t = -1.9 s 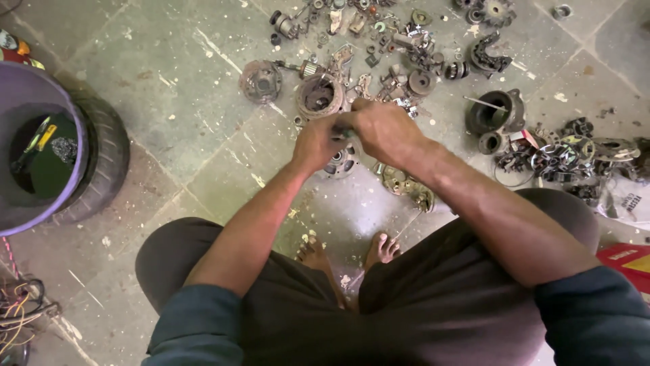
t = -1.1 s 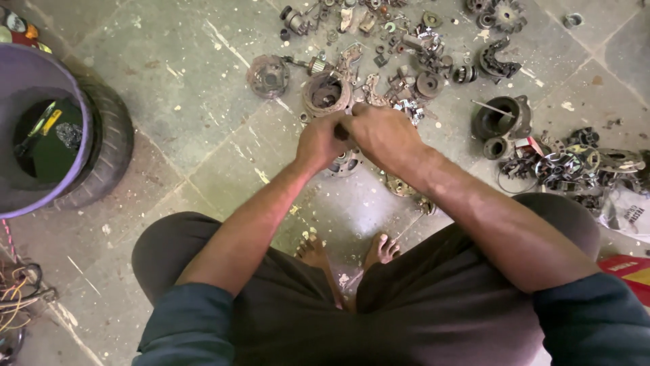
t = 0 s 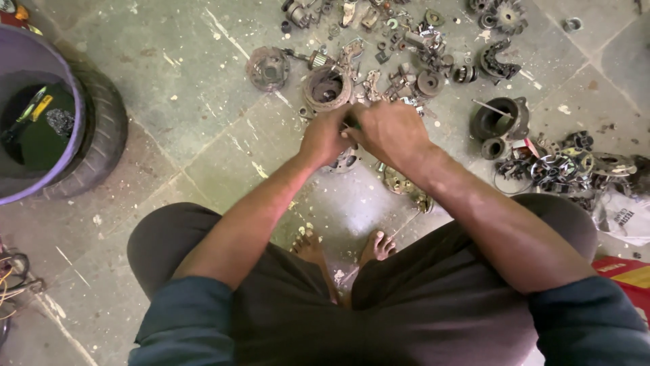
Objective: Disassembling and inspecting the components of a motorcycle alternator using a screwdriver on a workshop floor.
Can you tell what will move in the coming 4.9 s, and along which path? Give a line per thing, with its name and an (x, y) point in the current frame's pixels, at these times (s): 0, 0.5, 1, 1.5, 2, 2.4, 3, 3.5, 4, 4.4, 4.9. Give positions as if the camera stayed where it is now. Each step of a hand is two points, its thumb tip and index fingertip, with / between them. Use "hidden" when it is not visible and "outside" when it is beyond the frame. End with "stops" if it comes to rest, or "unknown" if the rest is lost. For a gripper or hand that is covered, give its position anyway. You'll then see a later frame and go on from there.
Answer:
left hand: (357, 135)/(358, 117) (355, 136)/(354, 124) (355, 138)/(356, 126) (357, 138)/(357, 122) (356, 136)/(357, 121) (352, 137)/(357, 126) (351, 133)/(359, 121) (358, 135)/(362, 124) (361, 138)/(361, 124) (358, 140)/(360, 127) (343, 131)/(349, 124)
right hand: (350, 135)/(360, 120) (352, 131)/(354, 114) (363, 127)/(346, 123) (366, 129)/(350, 120) (365, 126)/(356, 116) (351, 132)/(365, 118) (349, 124)/(369, 110) (367, 121)/(351, 120) (370, 124)/(350, 121) (367, 127)/(361, 123) (358, 128)/(345, 121)

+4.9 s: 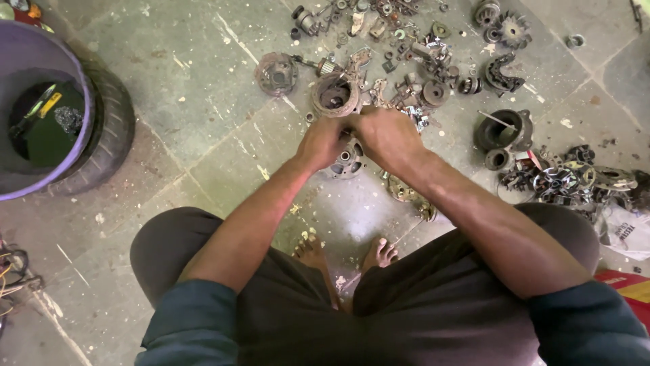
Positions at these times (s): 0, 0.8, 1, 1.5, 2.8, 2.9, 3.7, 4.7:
green-handled screwdriver: (349, 131) (347, 130) (347, 130) (347, 127) (339, 131) (339, 130) (338, 124) (342, 130)
right hand: (363, 132)/(350, 125) (347, 135)/(355, 130) (346, 133)/(355, 130) (343, 133)/(348, 127) (353, 133)/(338, 125) (352, 133)/(335, 125) (343, 137)/(344, 118) (355, 136)/(338, 129)

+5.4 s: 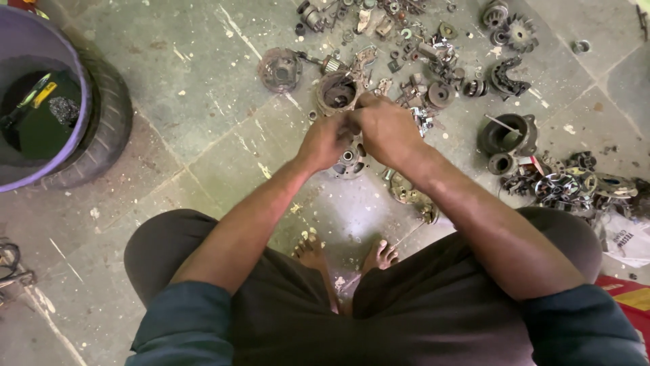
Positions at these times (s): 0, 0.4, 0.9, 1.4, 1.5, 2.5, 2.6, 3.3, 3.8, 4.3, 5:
green-handled screwdriver: (353, 125) (352, 127) (353, 127) (371, 138) (371, 139) (360, 142) (359, 139) (358, 144) (356, 143) (363, 143) (361, 145)
left hand: (349, 136)/(356, 124) (359, 145)/(347, 117) (359, 145)/(351, 123) (366, 154)/(366, 145) (366, 153)/(365, 144) (361, 150)/(367, 140) (360, 152)/(366, 142) (356, 156)/(365, 148) (354, 154)/(363, 148) stops
right hand: (367, 129)/(349, 121) (356, 145)/(350, 128) (364, 129)/(350, 125) (373, 140)/(371, 136) (374, 137)/(373, 137) (368, 138)/(360, 135) (374, 142)/(364, 139) (363, 153)/(351, 137) (374, 146)/(362, 142) stops

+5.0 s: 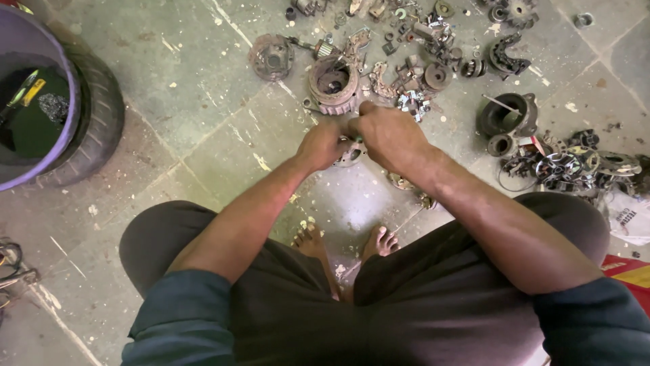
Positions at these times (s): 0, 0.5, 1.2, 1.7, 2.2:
green-handled screwdriver: (354, 135) (354, 136) (407, 102) (421, 92) (425, 87)
round grey alternator end cover: (347, 149) (347, 149) (347, 149) (342, 141) (359, 136)
left hand: (351, 145)/(355, 133) (348, 144)/(353, 135) (324, 134)/(328, 127) (352, 176)/(335, 124) (357, 167)/(334, 118)
right hand: (369, 135)/(351, 131) (361, 137)/(354, 134) (405, 109)/(411, 102) (417, 100)/(424, 93) (419, 95)/(426, 81)

